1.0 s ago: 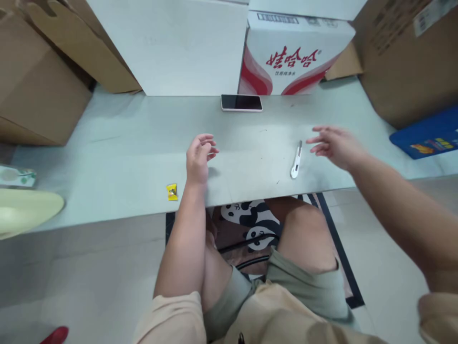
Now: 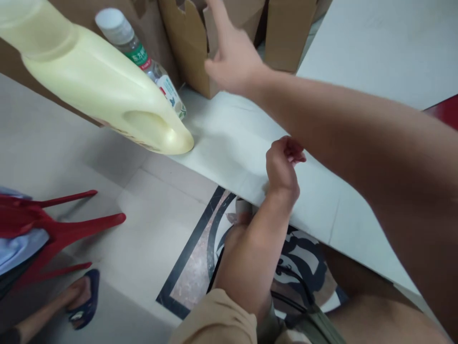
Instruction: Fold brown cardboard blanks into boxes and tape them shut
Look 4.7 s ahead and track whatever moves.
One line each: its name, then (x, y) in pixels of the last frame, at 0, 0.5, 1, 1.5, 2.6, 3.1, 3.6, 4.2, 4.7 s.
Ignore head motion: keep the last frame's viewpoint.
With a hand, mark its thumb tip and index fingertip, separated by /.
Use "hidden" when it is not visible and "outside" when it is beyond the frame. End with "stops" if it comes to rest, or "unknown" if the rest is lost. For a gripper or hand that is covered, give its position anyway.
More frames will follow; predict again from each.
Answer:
brown cardboard box with clear tape: (200, 46) (257, 63) (435, 216) (347, 201) (329, 178) (299, 148) (350, 126) (369, 153) (340, 151)
left hand: (278, 137)/(292, 152) (265, 136)/(289, 150) (394, 156)/(408, 148) (442, 166)/(406, 177) (435, 172)/(410, 159) unknown
right hand: (237, 43)/(231, 68) (307, 39)/(300, 53) outside unknown

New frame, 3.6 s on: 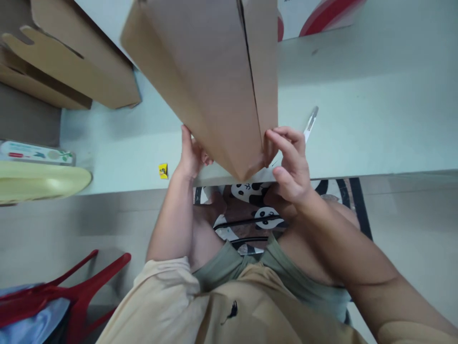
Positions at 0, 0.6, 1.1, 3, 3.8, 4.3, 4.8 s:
brown cardboard box with clear tape: (215, 81) (246, 96) (212, 114) (217, 114) (225, 111) stops
white utility knife: (309, 127) (309, 127) (309, 127) (264, 184) (257, 178) (258, 179) (266, 202)
right hand: (274, 172)/(259, 133) (285, 149)/(276, 119) (258, 162)/(246, 137) (261, 218)/(269, 213) (251, 210)/(258, 212) (252, 208)/(258, 213) (263, 229)/(265, 233)

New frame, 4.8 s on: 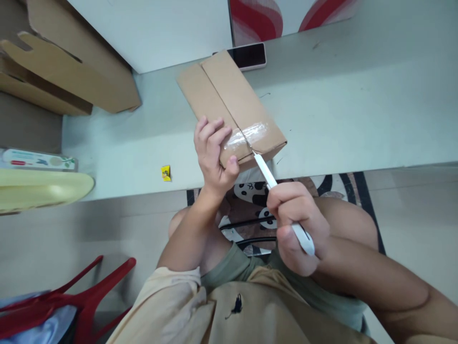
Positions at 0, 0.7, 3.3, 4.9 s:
brown cardboard box with clear tape: (231, 110) (231, 109) (205, 106) (237, 148)
white utility knife: (281, 199) (264, 186) (299, 119) (299, 119)
left hand: (236, 167)/(230, 131) (234, 167)/(231, 131) (144, 139)/(176, 133) unknown
right hand: (277, 229)/(278, 232) (260, 221)/(260, 222) (260, 151)/(254, 140) (326, 129)/(315, 149)

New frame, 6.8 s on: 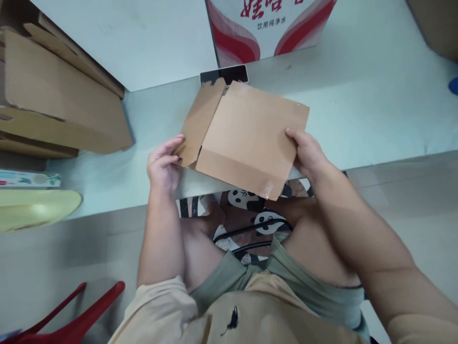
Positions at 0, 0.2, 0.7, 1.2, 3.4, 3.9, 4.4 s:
brown cardboard box with clear tape: (243, 139) (240, 135) (355, 93) outside outside hidden hidden
brown cardboard box with notched flaps: (64, 100) (64, 100) (64, 100) (64, 100) (224, 137) (249, 139) (246, 147)
left hand: (176, 157)/(178, 142) (161, 145)/(156, 133) (181, 135)/(186, 142) (183, 132)/(186, 138) (150, 156)/(165, 138) (185, 146)/(182, 141) (191, 151)/(198, 134)
right hand: (285, 130)/(282, 131) (292, 128)/(285, 129) (393, 126)/(403, 139) unknown

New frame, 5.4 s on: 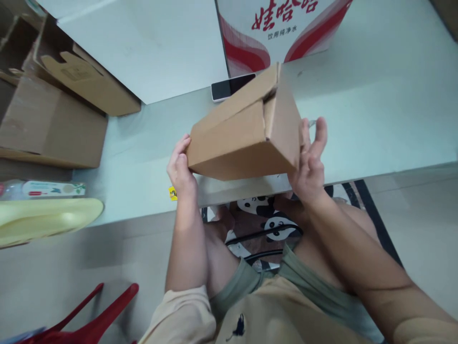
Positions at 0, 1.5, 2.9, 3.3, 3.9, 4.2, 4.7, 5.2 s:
brown cardboard box with notched flaps: (247, 129) (226, 164) (228, 156) (227, 156) (224, 157) (212, 163) (224, 151) (238, 137)
white utility knife: (298, 134) (298, 134) (294, 210) (310, 216) (313, 157) (297, 141) (290, 148) (290, 148)
left hand: (183, 152)/(192, 140) (198, 166)/(212, 151) (203, 171)/(211, 148) (204, 169)/(213, 149) (198, 168)/(209, 150) (186, 167)/(196, 152) (148, 164)/(171, 154) (191, 161)/(193, 149)
right hand: (306, 159)/(317, 119) (278, 148)/(279, 131) (292, 238)/(302, 248) (310, 242)/(304, 244) (292, 186)/(291, 183) (267, 166)/(264, 157) (255, 187)/(248, 170) (266, 166)/(276, 158)

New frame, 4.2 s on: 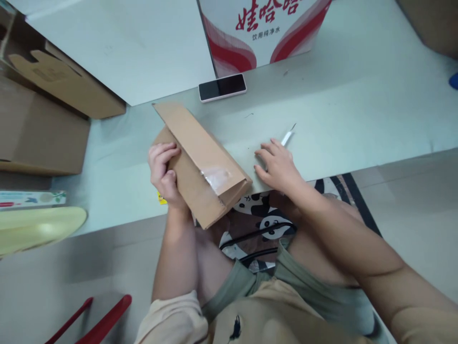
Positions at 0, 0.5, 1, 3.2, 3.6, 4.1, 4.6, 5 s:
brown cardboard box with notched flaps: (200, 164) (213, 152) (226, 138) (241, 179) (222, 153) (291, 108) outside hidden
white utility knife: (286, 140) (280, 147) stops
left hand: (170, 170)/(182, 153) (132, 168)/(157, 157) (177, 163)/(180, 151) (181, 154)/(198, 157) (168, 152)/(172, 150) (157, 143)/(174, 140) (165, 136)/(183, 139) (169, 130)/(191, 134)
right hand: (257, 165)/(254, 156) (245, 187)/(238, 170) (254, 165)/(265, 157) (276, 141)/(282, 155) (308, 132)/(273, 143) (346, 150)/(355, 171) (401, 40)/(398, 30) (291, 126)/(289, 114)

